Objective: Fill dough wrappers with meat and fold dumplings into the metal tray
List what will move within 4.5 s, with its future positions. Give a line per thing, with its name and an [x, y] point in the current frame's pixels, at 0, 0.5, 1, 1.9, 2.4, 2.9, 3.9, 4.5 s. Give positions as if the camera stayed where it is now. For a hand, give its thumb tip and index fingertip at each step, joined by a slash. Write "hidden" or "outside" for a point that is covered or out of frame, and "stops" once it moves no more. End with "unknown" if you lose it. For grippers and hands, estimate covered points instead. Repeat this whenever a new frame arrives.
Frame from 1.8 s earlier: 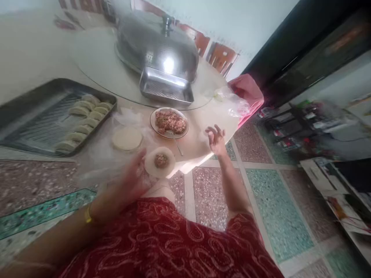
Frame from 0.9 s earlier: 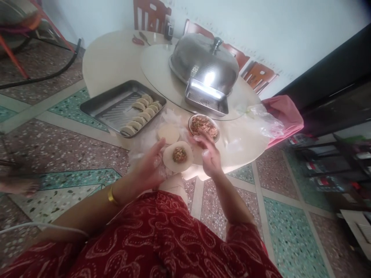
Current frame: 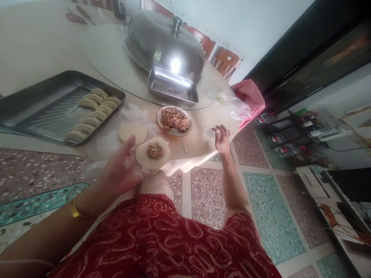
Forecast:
meat-filled dumpling wrapper: [154, 152] [155, 151] [143, 151] [147, 144] [162, 149] [161, 153] [151, 148] [148, 147]
left hand: [140, 135]/[158, 137] [140, 134]/[161, 137] [127, 132]/[151, 134] [129, 128]/[152, 124] [145, 133]/[165, 133] [147, 136]/[167, 138] [131, 133]/[158, 130] [126, 132]/[154, 128]
right hand: [219, 130]/[212, 128] [223, 136]/[211, 129] [173, 162]/[160, 149] [209, 146]/[205, 132] [213, 132]/[206, 132] [179, 157]/[165, 140] [143, 180]/[132, 158] [147, 188]/[136, 167]

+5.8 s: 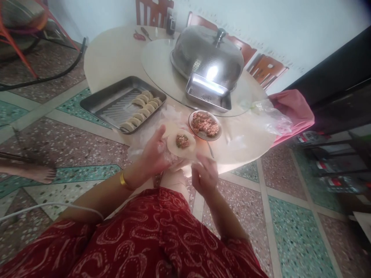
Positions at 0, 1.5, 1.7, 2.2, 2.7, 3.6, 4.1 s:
meat-filled dumpling wrapper: [182, 143] [187, 159] [185, 159] [187, 160] [187, 154] [181, 152] [176, 151]
left hand: [165, 127]/[187, 127] [191, 151]/[192, 155] [191, 154]/[189, 162] [188, 153]/[194, 158] [187, 148]/[192, 142] [180, 150]/[179, 149] [173, 147]/[173, 148]
right hand: [191, 168]/[186, 165] [185, 168]/[182, 170] [186, 168]/[182, 168] [189, 160]/[186, 159] [188, 156]/[187, 143] [188, 149]/[183, 147] [180, 151]/[179, 149]

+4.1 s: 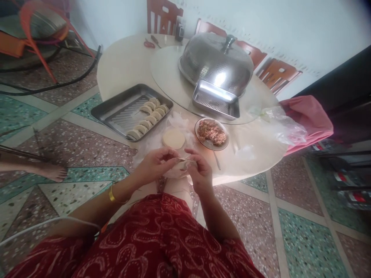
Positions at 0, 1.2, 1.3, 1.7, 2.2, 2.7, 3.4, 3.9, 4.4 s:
meat-filled dumpling wrapper: [182, 163] [180, 162] [180, 162] [178, 163] [173, 164] [172, 163] [170, 160] [170, 158] [174, 155]
left hand: [179, 159]/[179, 160] [178, 160]/[177, 161] [177, 160]/[177, 161] [171, 163]/[170, 165] [171, 163]/[170, 166] [169, 163]/[172, 165] [171, 163]/[169, 158] [160, 151]/[161, 152] [174, 152]/[177, 141]
right hand: [186, 164]/[185, 161] [182, 165]/[178, 159] [182, 165]/[179, 162] [184, 163]/[182, 160] [177, 167]/[174, 165] [175, 167]/[171, 158] [175, 158]/[173, 156] [181, 156]/[177, 152] [180, 154]/[174, 151]

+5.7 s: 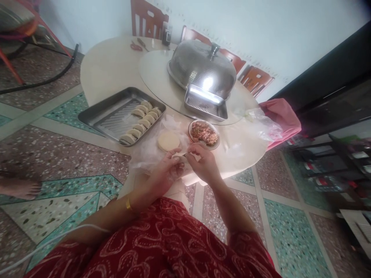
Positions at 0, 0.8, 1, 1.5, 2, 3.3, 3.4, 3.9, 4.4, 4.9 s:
meat-filled dumpling wrapper: [178, 155] [169, 155] [170, 157] [169, 157] [173, 158] [175, 159] [175, 159] [174, 158] [178, 160] [176, 156]
left hand: [180, 158]/[180, 151] [173, 155]/[170, 154] [173, 157]/[171, 156] [174, 158]/[171, 153] [175, 156]/[171, 155] [179, 162]/[178, 159] [179, 162]/[178, 159] [177, 159]/[178, 155] [181, 163]/[181, 159] [182, 158]/[179, 151]
right hand: [189, 154]/[185, 155] [179, 151]/[180, 153] [179, 153]/[177, 154] [179, 156]/[172, 157] [185, 159]/[183, 159] [184, 155]/[184, 160] [184, 155]/[184, 160] [186, 158]/[184, 161] [186, 157]/[183, 160] [187, 157]/[178, 154]

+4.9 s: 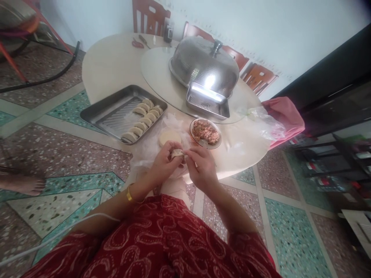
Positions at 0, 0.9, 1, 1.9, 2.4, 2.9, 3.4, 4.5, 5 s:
meat-filled dumpling wrapper: [178, 154] [183, 159] [183, 159] [205, 177] [205, 177] [205, 177] [205, 177] hidden [206, 176]
left hand: [183, 157]/[180, 150] [185, 157]/[182, 156] [186, 158]/[182, 156] [205, 177]/[207, 176] [206, 182]/[205, 182] [209, 184]/[210, 182] [203, 176]/[204, 176] [209, 181]/[206, 180] [202, 175]/[206, 174]
right hand: [188, 156]/[180, 153] [187, 160]/[182, 156] [187, 161]/[181, 157] [209, 155]/[197, 148] [206, 156]/[197, 149] [215, 157]/[200, 150] [212, 156]/[201, 148] [215, 157]/[200, 149] [217, 158]/[200, 148]

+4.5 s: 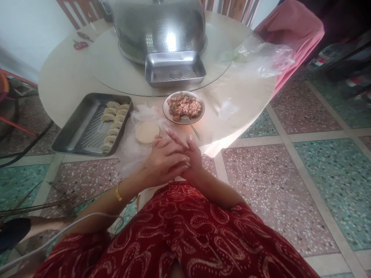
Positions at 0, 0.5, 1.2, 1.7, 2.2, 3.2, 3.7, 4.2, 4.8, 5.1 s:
meat-filled dumpling wrapper: hidden [183, 159] [181, 156] [180, 156] [179, 156] [179, 156] [179, 157] [179, 154] stops
left hand: [188, 163]/[187, 161] [179, 159]/[181, 157] [175, 155]/[174, 154] [178, 158]/[177, 155] [172, 156]/[169, 157] [174, 156]/[173, 157] [174, 156]/[175, 157] [171, 154]/[170, 156] [169, 155]/[168, 155] [169, 155]/[167, 155]
right hand: [188, 133]/[167, 132] [190, 134]/[168, 131] [188, 136]/[171, 131] [187, 135]/[172, 131] [191, 135]/[175, 128] [190, 136]/[174, 129] [188, 136]/[172, 130] [191, 134]/[177, 127] [193, 132]/[180, 123] [193, 131]/[179, 123]

